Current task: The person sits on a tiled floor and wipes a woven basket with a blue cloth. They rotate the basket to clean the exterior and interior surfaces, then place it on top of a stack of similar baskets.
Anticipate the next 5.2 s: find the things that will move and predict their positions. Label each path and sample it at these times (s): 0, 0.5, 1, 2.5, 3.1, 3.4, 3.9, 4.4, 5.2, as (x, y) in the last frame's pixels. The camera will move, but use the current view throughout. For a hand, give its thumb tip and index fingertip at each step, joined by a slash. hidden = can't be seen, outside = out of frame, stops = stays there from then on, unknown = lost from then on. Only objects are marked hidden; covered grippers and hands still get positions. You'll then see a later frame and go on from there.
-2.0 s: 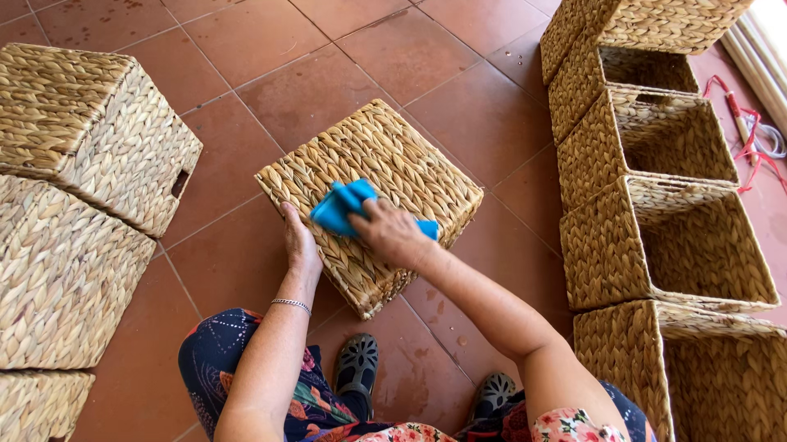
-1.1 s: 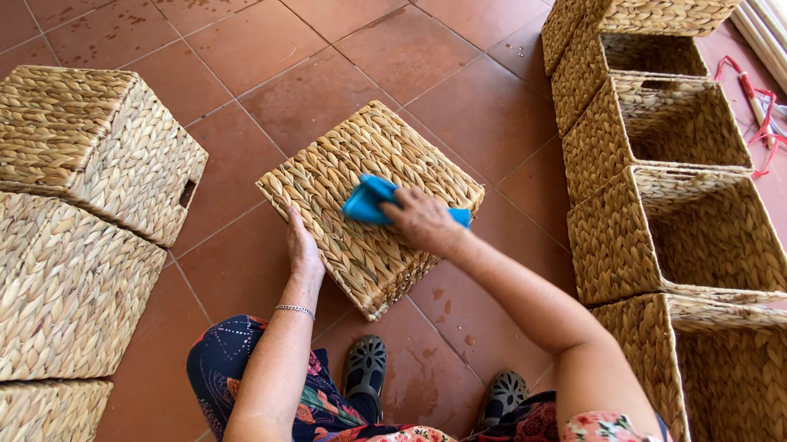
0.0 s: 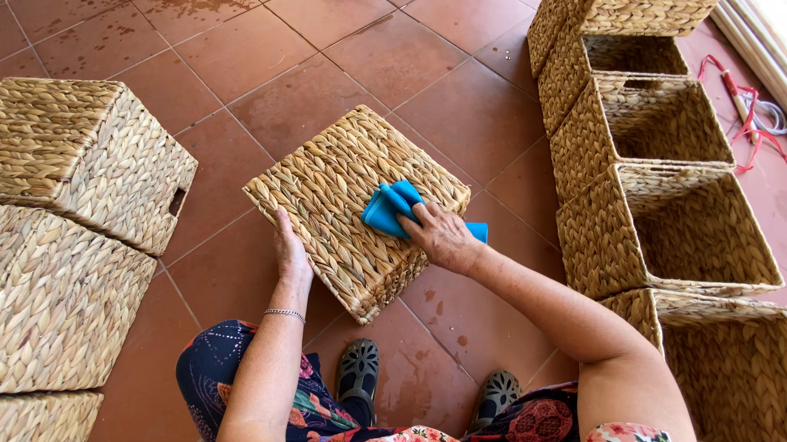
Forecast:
blue cloth: (401, 212) (422, 196) (364, 228) (405, 199) (404, 205) (432, 181) (378, 205) (384, 207) (438, 182)
right hand: (419, 239)/(402, 216) (443, 213)/(423, 196) (390, 246)/(369, 231) (414, 223)/(404, 201) (416, 239)/(404, 209) (440, 209)/(431, 187) (401, 233)/(381, 209) (403, 240)/(388, 209) (438, 213)/(432, 184)

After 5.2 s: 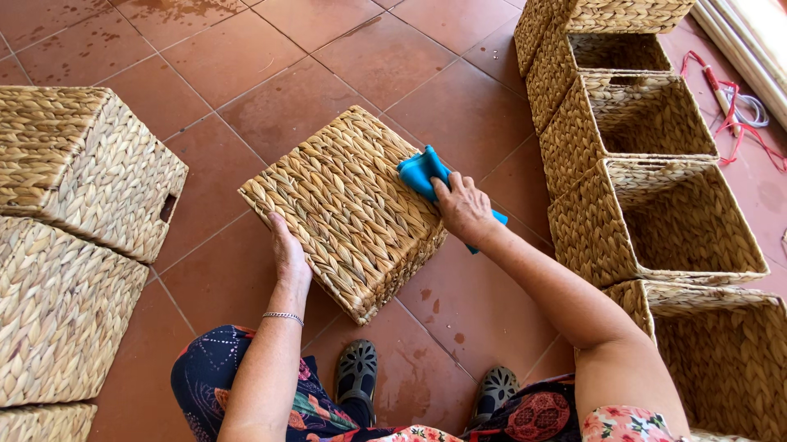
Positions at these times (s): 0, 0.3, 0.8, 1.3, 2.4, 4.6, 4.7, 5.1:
woven basket: (349, 209) (352, 211) (356, 198) (349, 203) (398, 189) (348, 188) (341, 191) (396, 190)
blue cloth: (433, 180) (360, 235) (317, 229) (435, 163) (546, 185) (434, 262) (430, 264) (499, 175)
left hand: (268, 214)/(280, 211) (268, 219)/(283, 211) (265, 221)/(293, 218) (266, 206)/(286, 204) (301, 132)/(328, 137) unknown
right hand: (433, 211)/(427, 183) (389, 253)/(368, 238) (343, 244)/(326, 232) (436, 173)/(438, 160) (538, 191)/(541, 178) (441, 238)/(434, 239) (437, 232)/(428, 233) (500, 163)/(494, 166)

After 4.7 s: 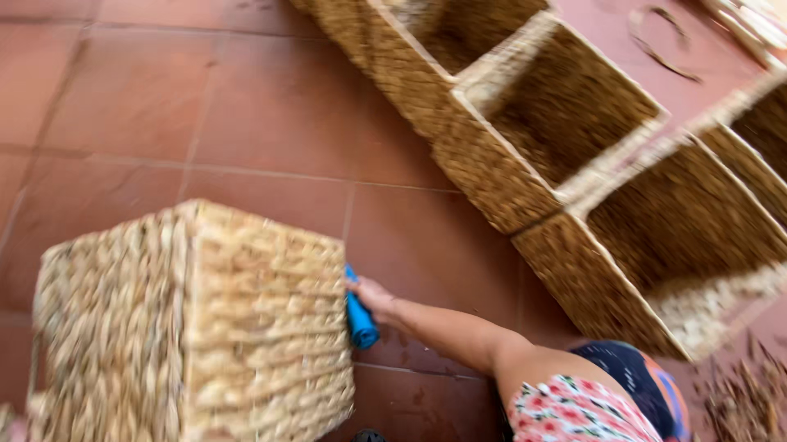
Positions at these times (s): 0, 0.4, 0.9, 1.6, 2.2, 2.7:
woven basket: (197, 329) (255, 291) (233, 332) (227, 323) (283, 289) (283, 262)
blue cloth: (358, 312) (354, 196) (352, 251) (324, 232) (416, 225) (419, 174)
left hand: (53, 404)/(84, 399) (94, 438)/(130, 418) outside/(125, 394) (155, 407)/(151, 401) (172, 351)/(187, 335) (200, 370)/(177, 361)
right hand: (340, 277)/(332, 278) (344, 186)/(340, 186) (334, 247)/(333, 240) (306, 240)/(310, 220) (400, 227)/(399, 225) (415, 182)/(409, 176)

